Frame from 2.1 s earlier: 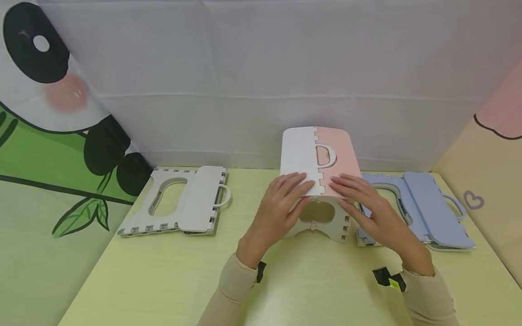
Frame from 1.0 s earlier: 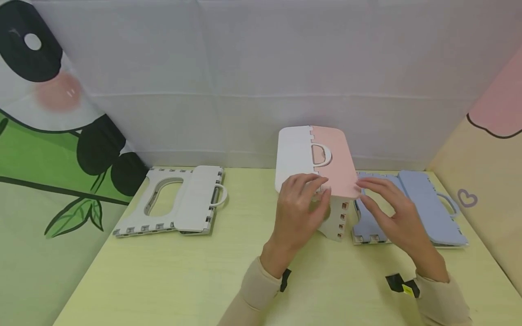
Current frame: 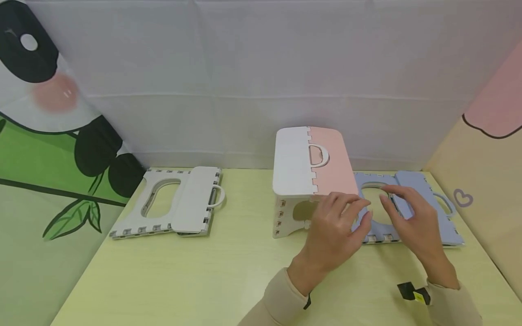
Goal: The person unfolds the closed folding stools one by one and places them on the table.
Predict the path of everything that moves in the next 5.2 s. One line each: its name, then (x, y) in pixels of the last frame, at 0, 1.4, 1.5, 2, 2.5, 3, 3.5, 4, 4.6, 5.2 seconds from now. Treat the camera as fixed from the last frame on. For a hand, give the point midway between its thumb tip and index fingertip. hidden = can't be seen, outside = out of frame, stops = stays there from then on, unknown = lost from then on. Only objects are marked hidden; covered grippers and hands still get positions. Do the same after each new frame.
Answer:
left hand: (360, 208) (378, 224) (378, 224) (378, 225) (376, 226) (375, 227) (376, 230) (376, 233) (375, 236) (369, 232)
right hand: (374, 194) (399, 193) (401, 193) (408, 195) (414, 199) (421, 200) (426, 201) (433, 203) (437, 205) (439, 205)

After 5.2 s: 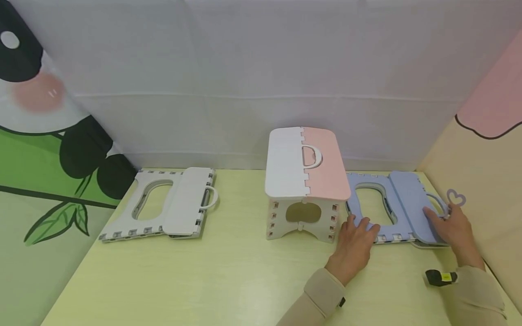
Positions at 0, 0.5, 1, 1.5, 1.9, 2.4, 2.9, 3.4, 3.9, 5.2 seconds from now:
blue folding stool: (403, 208) (402, 207) (402, 207) (402, 208) (402, 206) (406, 206) (408, 207) (411, 208) (416, 210) (424, 217)
left hand: (363, 234) (362, 234) (365, 233) (364, 234) (363, 232) (366, 232) (369, 238) (372, 241) (373, 245) (377, 255)
right hand: (432, 206) (432, 210) (435, 210) (435, 210) (435, 208) (441, 205) (449, 205) (454, 205) (463, 204) (472, 207)

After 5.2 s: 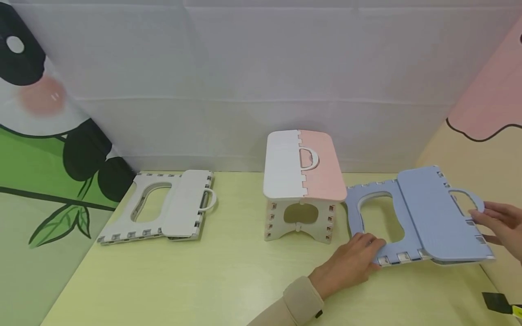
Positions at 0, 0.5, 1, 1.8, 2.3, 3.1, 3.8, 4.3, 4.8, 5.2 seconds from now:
blue folding stool: (418, 216) (422, 216) (425, 215) (428, 213) (428, 211) stops
left hand: (373, 254) (381, 257) (384, 257) (389, 255) (389, 254) (394, 255) (397, 256) stops
right hand: (464, 207) (473, 202) (478, 197) (480, 190) (482, 187) (480, 182) (472, 179) (467, 177) (463, 176) (462, 177)

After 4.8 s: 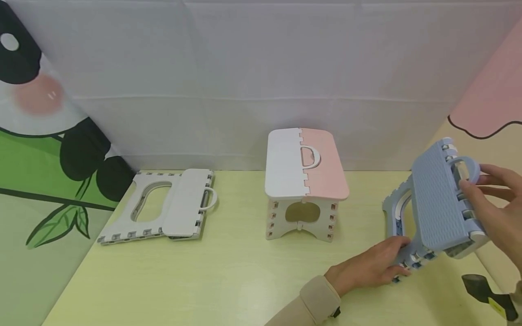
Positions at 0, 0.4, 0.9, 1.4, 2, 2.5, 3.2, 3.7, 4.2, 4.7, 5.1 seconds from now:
right hand: (465, 174) (465, 175) (469, 179) (460, 204) (445, 228) (434, 237) (417, 247) (414, 251) (410, 250) stops

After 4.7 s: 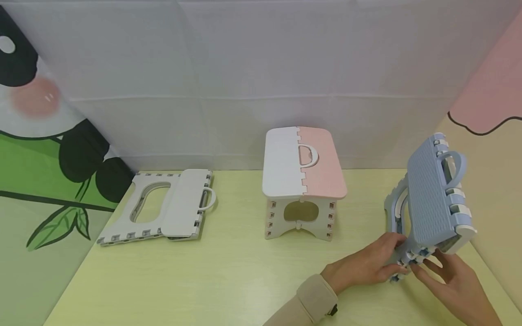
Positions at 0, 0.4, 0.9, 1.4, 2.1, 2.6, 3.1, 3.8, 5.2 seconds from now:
left hand: (398, 254) (397, 253) (394, 251) (389, 249) (383, 247) (382, 247) (380, 246) (376, 244) (375, 242)
right hand: (407, 246) (407, 247) (410, 248) (414, 247) (419, 250) (424, 252) (431, 252) (435, 254) (442, 256)

